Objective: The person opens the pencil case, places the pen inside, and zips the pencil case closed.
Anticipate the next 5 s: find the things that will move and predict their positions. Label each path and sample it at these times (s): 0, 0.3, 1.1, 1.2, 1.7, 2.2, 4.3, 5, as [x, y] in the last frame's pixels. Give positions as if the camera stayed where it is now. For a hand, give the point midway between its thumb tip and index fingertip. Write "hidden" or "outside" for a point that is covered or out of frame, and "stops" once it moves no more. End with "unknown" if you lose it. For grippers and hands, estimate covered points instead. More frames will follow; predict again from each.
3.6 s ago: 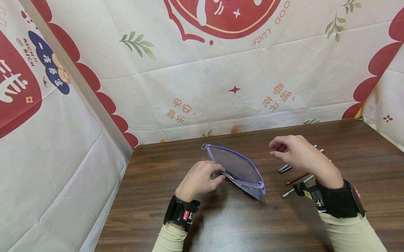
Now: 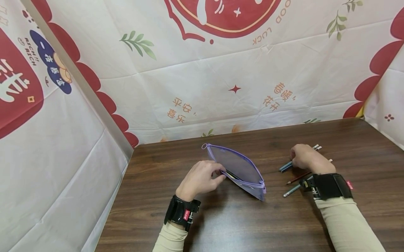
teal pencil: [299, 157] [300, 158] [300, 161] [300, 161] [299, 163] [299, 163] [292, 152] [289, 151]
right hand: [300, 161] [298, 160] [297, 160] [296, 160] [295, 160] [294, 161] [289, 152] [285, 150]

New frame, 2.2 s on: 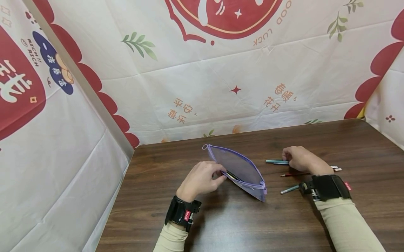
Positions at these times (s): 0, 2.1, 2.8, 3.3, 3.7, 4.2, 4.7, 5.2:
teal pencil: [299, 164] [293, 152] [289, 151] [287, 151] [284, 151] [282, 150] [280, 148] [279, 147]
right hand: [294, 161] [289, 152] [286, 150] [283, 151] [283, 149] [283, 146] [282, 144] [280, 143]

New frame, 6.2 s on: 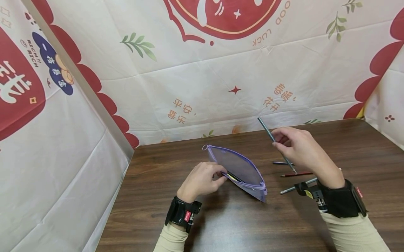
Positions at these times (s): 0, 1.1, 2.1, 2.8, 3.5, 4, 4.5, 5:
teal pencil: [277, 146] [271, 143] [270, 141] [269, 139] [268, 141] [264, 143] [254, 150] [251, 152]
right hand: [279, 142] [273, 138] [274, 136] [275, 135] [274, 136] [268, 140] [258, 146] [254, 148]

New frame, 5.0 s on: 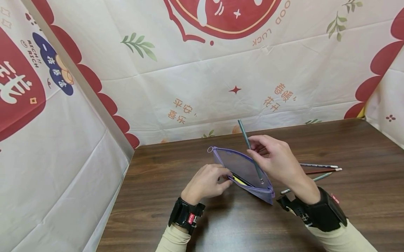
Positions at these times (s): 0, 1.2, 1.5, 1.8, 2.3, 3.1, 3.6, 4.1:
teal pencil: [251, 152] [248, 157] [248, 159] [248, 160] [248, 162] [246, 165] [246, 165] [242, 178]
right hand: [254, 148] [251, 153] [251, 156] [250, 157] [250, 160] stops

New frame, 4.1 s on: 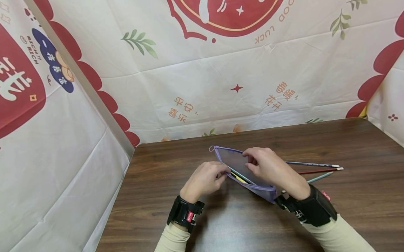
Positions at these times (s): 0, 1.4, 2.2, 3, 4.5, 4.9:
dark blue pencil: [307, 164] [307, 164] [307, 164] [307, 164] [303, 162] [300, 156]
right hand: [251, 161] [294, 147] [299, 154] [303, 163] [300, 162] [297, 155]

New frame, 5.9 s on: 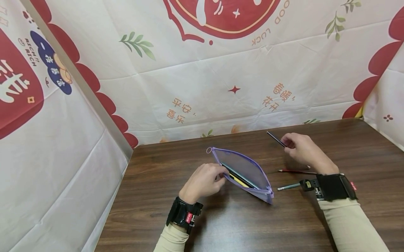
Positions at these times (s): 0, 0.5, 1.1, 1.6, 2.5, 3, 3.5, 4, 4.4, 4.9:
dark blue pencil: [288, 150] [285, 146] [283, 143] [283, 142] [281, 140] [281, 139] [280, 139] [280, 139] [279, 140] [276, 140]
right hand: [290, 146] [288, 142] [287, 140] [286, 139] [286, 138] [286, 137] [286, 138] [284, 139] stops

